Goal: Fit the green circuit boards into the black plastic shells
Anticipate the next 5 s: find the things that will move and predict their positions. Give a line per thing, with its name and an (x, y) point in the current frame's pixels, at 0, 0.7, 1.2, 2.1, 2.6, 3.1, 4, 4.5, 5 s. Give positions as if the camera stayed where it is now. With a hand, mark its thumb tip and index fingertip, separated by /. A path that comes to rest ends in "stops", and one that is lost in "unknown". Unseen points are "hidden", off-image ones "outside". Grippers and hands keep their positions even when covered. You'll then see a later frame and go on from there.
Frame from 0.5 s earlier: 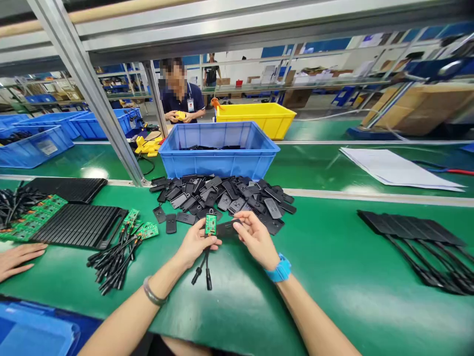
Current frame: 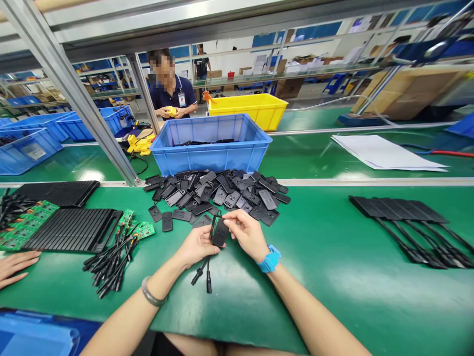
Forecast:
green circuit board with black cables: (215, 228) (214, 230) (217, 231) (276, 220) (310, 214) stops
black plastic shell cover: (220, 233) (217, 230) (218, 230) (281, 193) (310, 214) stops
green circuit board with black cables: (145, 229) (145, 229) (145, 229) (145, 229) (145, 231) (182, 217) (211, 220) (211, 221) (210, 225)
black plastic shell base: hidden hidden hidden hidden hidden hidden (190, 198) (204, 217) (207, 221)
left hand: (226, 253)/(225, 233) (226, 244)/(222, 231) (227, 244)/(224, 233) (224, 247)/(221, 215) (133, 235)/(139, 222) (170, 226)/(174, 213) (188, 205)/(188, 195) (213, 226)/(211, 212) (213, 220)/(213, 214)
right hand: (224, 220)/(223, 220) (223, 220)/(226, 223) (223, 220)/(224, 218) (273, 212)/(274, 194) (256, 206)/(255, 193) (215, 229)/(206, 225) (221, 229)/(216, 217) (223, 230)/(216, 221) (219, 233)/(212, 225)

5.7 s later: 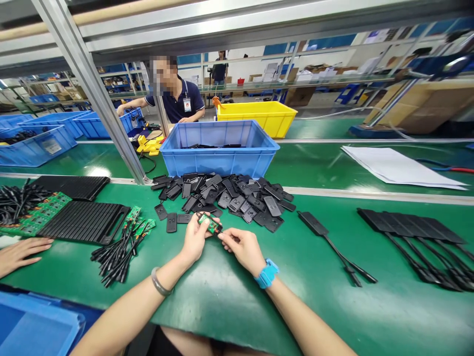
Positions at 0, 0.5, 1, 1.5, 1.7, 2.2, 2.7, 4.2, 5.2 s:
green circuit board with black cables: (210, 224) (208, 224) (206, 224) (217, 225) (219, 227) (223, 229) (225, 231) (309, 223) (309, 223)
black plastic shell cover: hidden hidden hidden (242, 217) (226, 228) (224, 228) (225, 230) (309, 223) (309, 223)
left hand: (211, 219)/(209, 215) (210, 219)/(207, 215) (211, 218)/(211, 217) (228, 236)/(220, 214) (232, 247)/(230, 225) (235, 245)/(233, 229) (236, 246)/(234, 231) (234, 277)/(249, 264) (191, 215)/(191, 202)
right hand: (219, 233)/(221, 243) (219, 228)/(219, 240) (237, 215)/(247, 204) (245, 217)/(241, 203) (230, 222)/(230, 215) (227, 224)/(232, 219) (229, 220)/(227, 231) (266, 213)/(274, 203) (222, 231)/(210, 226)

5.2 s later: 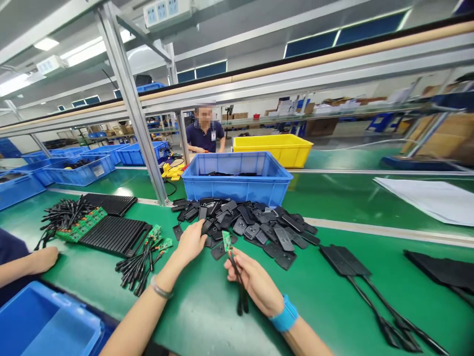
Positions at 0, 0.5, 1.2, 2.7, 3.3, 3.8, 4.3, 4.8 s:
green circuit board with black cables: (227, 242) (233, 244) (225, 246) (220, 246) (220, 248) (217, 243) (229, 250) (229, 251)
black plastic shell base: (206, 226) (219, 242) (221, 243) (219, 244) (219, 246) (215, 242) (229, 248) (228, 249)
black plastic shell cover: hidden hidden hidden hidden hidden hidden (278, 231) (234, 252)
left hand: (205, 236)/(206, 224) (223, 238)/(224, 240) (230, 254)/(228, 239) (221, 242)/(219, 239) (222, 244)/(221, 241) (222, 242)/(220, 245) (237, 260)/(231, 245) (242, 275)/(239, 254)
right hand: (235, 252)/(223, 248) (241, 252)/(237, 241) (236, 258)/(231, 248) (228, 254)/(230, 268) (229, 256)/(231, 271) (260, 240)/(261, 236) (276, 234)/(276, 235) (238, 250)/(242, 244)

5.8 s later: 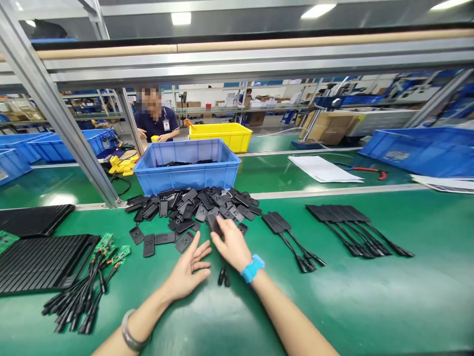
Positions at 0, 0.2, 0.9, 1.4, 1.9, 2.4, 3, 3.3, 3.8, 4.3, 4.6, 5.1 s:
green circuit board with black cables: (214, 224) (257, 217) (264, 220) (269, 222) stops
black plastic shell cover: (214, 223) (256, 216) (264, 219) (269, 222) stops
green circuit board with black cables: hidden hidden hidden (102, 247) (124, 228) (196, 227) (198, 226) (197, 227) (194, 234) (187, 238) (187, 242) (186, 243)
black plastic shell base: hidden hidden hidden hidden hidden hidden hidden (144, 205) (189, 245) (184, 236) stops
left hand: (210, 270)/(198, 231) (206, 263)/(198, 232) (175, 276)/(184, 257) (81, 266)/(90, 258) (114, 257)/(119, 244) (148, 196)/(143, 193) (143, 205)/(140, 204) (145, 206)/(142, 199) (188, 234)/(189, 226) (193, 244)/(188, 230) (189, 238)/(189, 232) (187, 237)/(186, 234)
right hand: (216, 232)/(216, 217) (256, 224)/(260, 216) (252, 213)/(257, 208) (196, 252)/(187, 249) (183, 268)/(177, 260) (202, 234)/(193, 235) (204, 232)/(194, 233) (204, 235)/(198, 226) (203, 241)/(200, 233) (199, 248)/(192, 240) (198, 248)/(190, 243) (194, 253)/(201, 262)

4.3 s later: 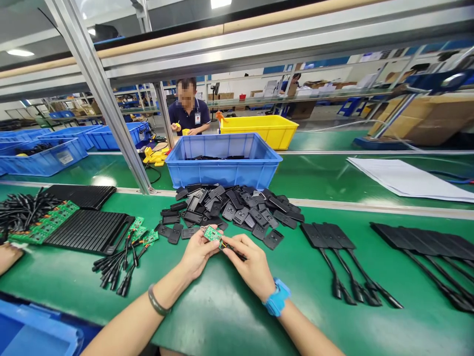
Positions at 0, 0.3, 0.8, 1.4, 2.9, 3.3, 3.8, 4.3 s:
green circuit board with black cables: (214, 235) (213, 239) (212, 239) (211, 240) (220, 240) (226, 246) (225, 245) (226, 249)
black plastic shell base: (210, 232) (211, 235) (212, 236) (210, 237) (219, 236) hidden hidden hidden
black plastic shell cover: hidden hidden hidden hidden (272, 234) (228, 243) (225, 244) (227, 248)
left hand: (220, 242)/(215, 227) (216, 236)/(216, 229) (214, 235)/(213, 231) (212, 235)/(211, 231) (231, 252)/(225, 237) (237, 264)/(233, 247) stops
right hand: (226, 247)/(219, 238) (225, 248)/(217, 241) (220, 251)/(226, 262) (219, 248)/(225, 261) (271, 243)/(268, 233) (232, 242)/(231, 230) (230, 244)/(229, 232) (230, 236)/(230, 247)

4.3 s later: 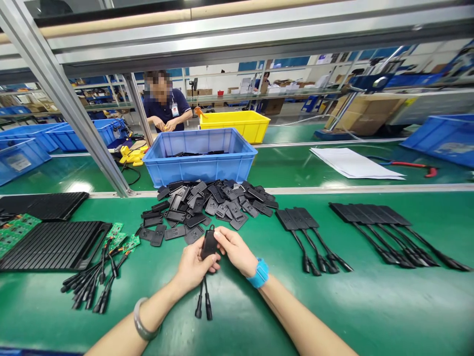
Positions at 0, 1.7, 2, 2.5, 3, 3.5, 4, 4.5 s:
green circuit board with black cables: (209, 245) hidden (288, 224) stops
black plastic shell cover: (209, 244) hidden (288, 224) stops
green circuit board with black cables: hidden (108, 236) (109, 237) (164, 211) (209, 221) (199, 232) (196, 234) (194, 236)
black plastic shell base: hidden hidden hidden hidden (184, 214) (188, 231) (192, 232) (193, 234)
left hand: (221, 254)/(218, 241) (190, 267)/(198, 252) (105, 253)/(103, 251) (150, 235)/(154, 235) (178, 222)/(185, 207) (200, 241)/(197, 224) (201, 237)/(201, 225) (197, 232)/(197, 223)

